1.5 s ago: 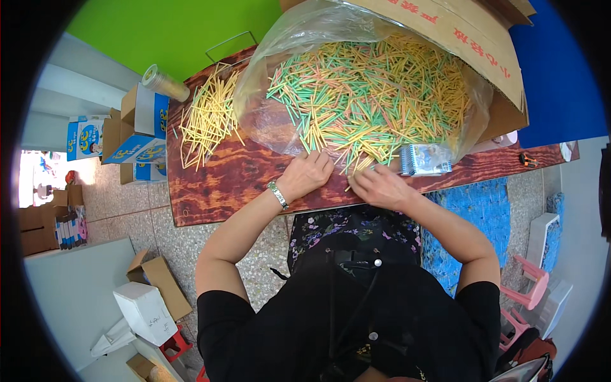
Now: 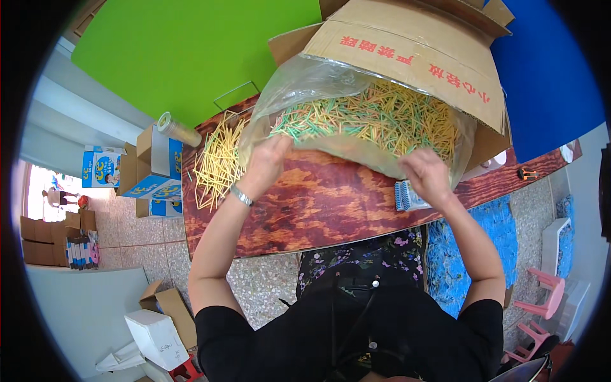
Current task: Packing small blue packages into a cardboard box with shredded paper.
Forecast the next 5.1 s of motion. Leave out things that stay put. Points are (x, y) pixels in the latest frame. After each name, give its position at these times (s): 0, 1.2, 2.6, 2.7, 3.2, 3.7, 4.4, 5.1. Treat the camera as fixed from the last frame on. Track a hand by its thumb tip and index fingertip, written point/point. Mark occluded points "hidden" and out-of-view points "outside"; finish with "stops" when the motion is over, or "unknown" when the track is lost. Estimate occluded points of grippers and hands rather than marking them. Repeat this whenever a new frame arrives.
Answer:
large clear plastic bag of colored sticks: (361, 117) (359, 140) (357, 133) (358, 130) (346, 131) (344, 130) (348, 137) (344, 136)
pink thermos bottle: (489, 164) (489, 164) (489, 164) (489, 164) (489, 164) (489, 164) (489, 164) (469, 150)
left hand: (278, 151)/(285, 145) (352, 213)/(352, 207) (410, 183)/(412, 164) (418, 175)/(423, 150) (419, 153)/(416, 150) (416, 158)/(412, 155) (433, 178)/(454, 167) (429, 171)/(448, 161)
right hand: (406, 167)/(405, 162) (409, 242)/(405, 238) (443, 165)/(442, 166) (436, 153)/(436, 154) (452, 182)/(462, 173) (432, 163)/(448, 142) (437, 184)/(450, 161) (446, 172)/(468, 155)

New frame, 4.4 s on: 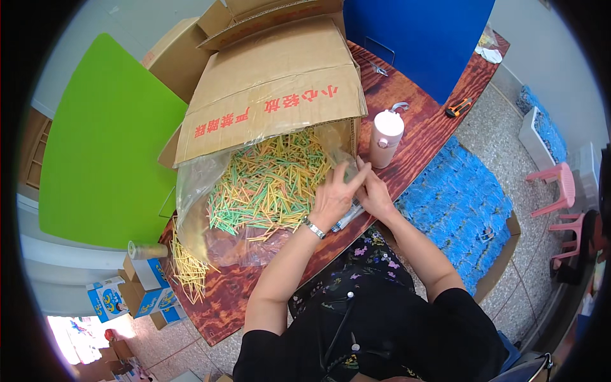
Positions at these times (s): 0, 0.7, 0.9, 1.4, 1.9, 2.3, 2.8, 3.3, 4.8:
pink thermos bottle: (386, 138) (366, 138) (370, 141) (368, 146) stops
stack of blue and white packets: (347, 215) (347, 215) (347, 215) (347, 215) (344, 203) (353, 208) (281, 243) (248, 277) (248, 265)
left hand: (348, 185)/(360, 163) (341, 181)/(353, 161) (357, 202)/(357, 179) (342, 241)/(345, 227) (337, 233)/(337, 225) (320, 229)/(318, 221) (274, 240)/(304, 221) (262, 270)/(257, 257) (256, 270)/(245, 264)
right hand: (361, 185)/(360, 157) (363, 168)/(375, 139) (370, 172)/(383, 141) (377, 188)/(374, 180) (368, 193)/(368, 180) (380, 193)/(376, 182) (308, 230)/(292, 219) (263, 265)/(254, 266) (263, 264)/(248, 240)

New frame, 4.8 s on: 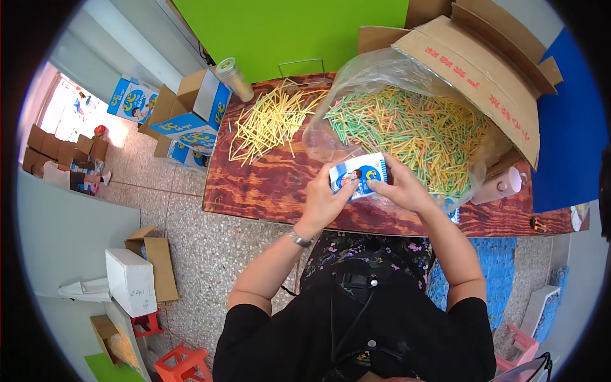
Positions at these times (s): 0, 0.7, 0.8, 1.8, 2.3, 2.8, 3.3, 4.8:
stack of blue and white packets: (359, 176) (371, 169) (380, 166) (361, 204) (361, 201) (359, 200) (354, 198) (387, 185)
left hand: (358, 187)/(348, 172) (405, 241)/(410, 190) (405, 253)/(416, 204) (358, 204)/(358, 193) (352, 208)/(350, 193) (351, 206)/(352, 187) (352, 202)/(356, 187) (389, 171)/(389, 172)
right hand: (370, 188)/(372, 157) (366, 174)/(379, 154) (365, 171)/(378, 153) (376, 207)/(368, 185) (378, 180)/(370, 168) (377, 173)/(377, 170) (427, 132)/(429, 120) (406, 165)/(407, 164)

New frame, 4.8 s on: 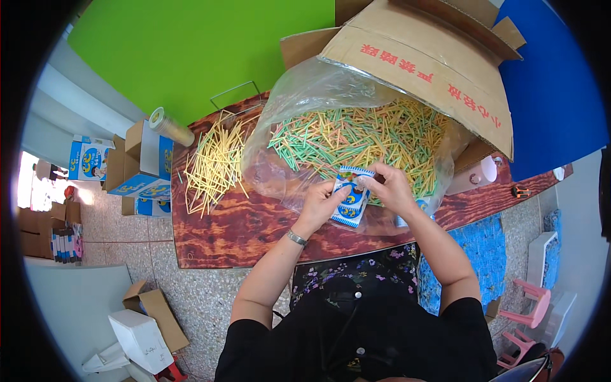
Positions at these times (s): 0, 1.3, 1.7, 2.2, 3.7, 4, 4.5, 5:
blue and white packet: (352, 188) (351, 192) (351, 192) (351, 191) (333, 128) (339, 124) (346, 132) (340, 148)
small bunch of yellow sticks: hidden hidden hidden (391, 121) (371, 163) (365, 148) (361, 164) (374, 154)
left hand: (347, 189)/(348, 189) (346, 195)/(341, 190) (345, 193)/(340, 185) (343, 192)/(340, 184) (343, 130)/(340, 129) (346, 119)/(345, 120) (349, 130)/(347, 127) (351, 149)/(350, 149)
right hand: (364, 180)/(365, 177) (380, 146)/(388, 132) (381, 145)/(384, 134) (391, 130)/(390, 123) (373, 167)/(377, 173) (362, 159)/(362, 166) (361, 174)/(370, 168) (365, 159)/(359, 151)

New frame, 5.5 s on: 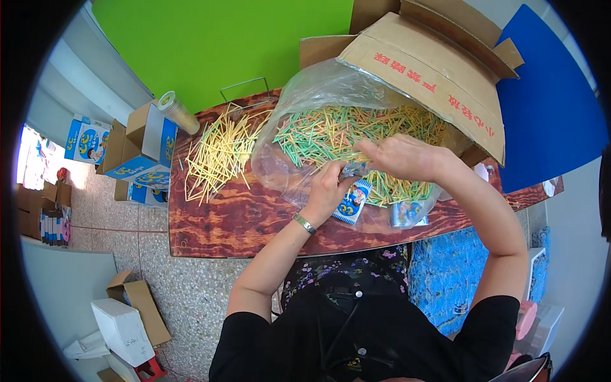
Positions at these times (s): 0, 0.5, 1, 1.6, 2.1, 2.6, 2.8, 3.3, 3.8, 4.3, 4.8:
blue and white packet: (353, 170) (346, 171) (350, 178) (330, 172) (290, 156) stops
blue and white packet: hidden hidden hidden hidden (350, 197) (353, 185) (354, 152) (353, 187) (352, 188) (351, 184) (346, 178)
left hand: (355, 176)/(344, 168) (352, 179)/(341, 168) (354, 182)/(347, 164) (327, 187)/(319, 158) (285, 158)/(281, 161) (325, 173)/(314, 154) (348, 153)/(342, 145) (349, 194)/(337, 192) (344, 190)/(331, 192) (343, 187)/(330, 189) (345, 183)/(331, 188)
right hand: (371, 166)/(371, 151) (371, 172)/(362, 154) (367, 164)/(349, 140) (352, 166)/(351, 162) (357, 179)/(360, 168) (370, 176)/(370, 173) (371, 150)/(373, 148) (362, 186)/(361, 180) (388, 116)/(393, 105) (386, 113)/(388, 105) (395, 122)/(389, 126)

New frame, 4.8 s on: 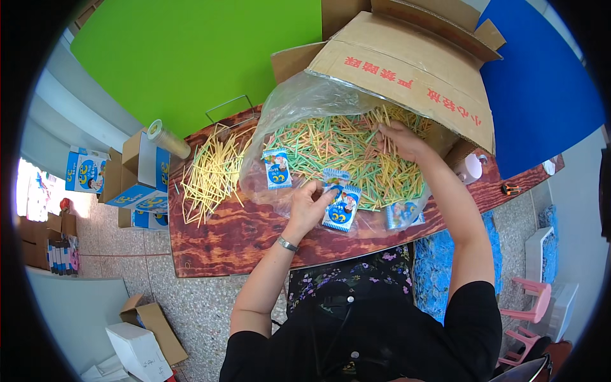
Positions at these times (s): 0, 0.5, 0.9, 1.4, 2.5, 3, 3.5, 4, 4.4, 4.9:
blue and white packet: (335, 186) (324, 165) (340, 147) (355, 192) (336, 186) (332, 182) (333, 175) (327, 209) (299, 185) (280, 168)
blue and white packet: hidden hidden hidden hidden hidden hidden hidden hidden (339, 212) (345, 197)
small bunch of yellow sticks: (384, 127) (360, 152) (352, 177) (365, 149) (366, 164) (350, 174) (335, 171) hidden hidden hidden
left hand: (335, 191)/(322, 197) (330, 168)/(325, 171) (338, 149)/(341, 147) (357, 197)/(361, 187) (334, 193)/(328, 188) (332, 192)/(324, 181) (333, 191)/(325, 171) (316, 210)/(321, 193) (291, 200)/(287, 202) (273, 182)/(265, 176)
right hand: (381, 123)/(375, 128) (358, 157)/(361, 167) (346, 184)/(344, 191) (364, 140)/(354, 150) (359, 179)/(365, 178) (363, 186)/(369, 172) (363, 162)/(353, 144) (349, 204)/(336, 197) (329, 187)/(324, 176) (360, 192)/(362, 185)

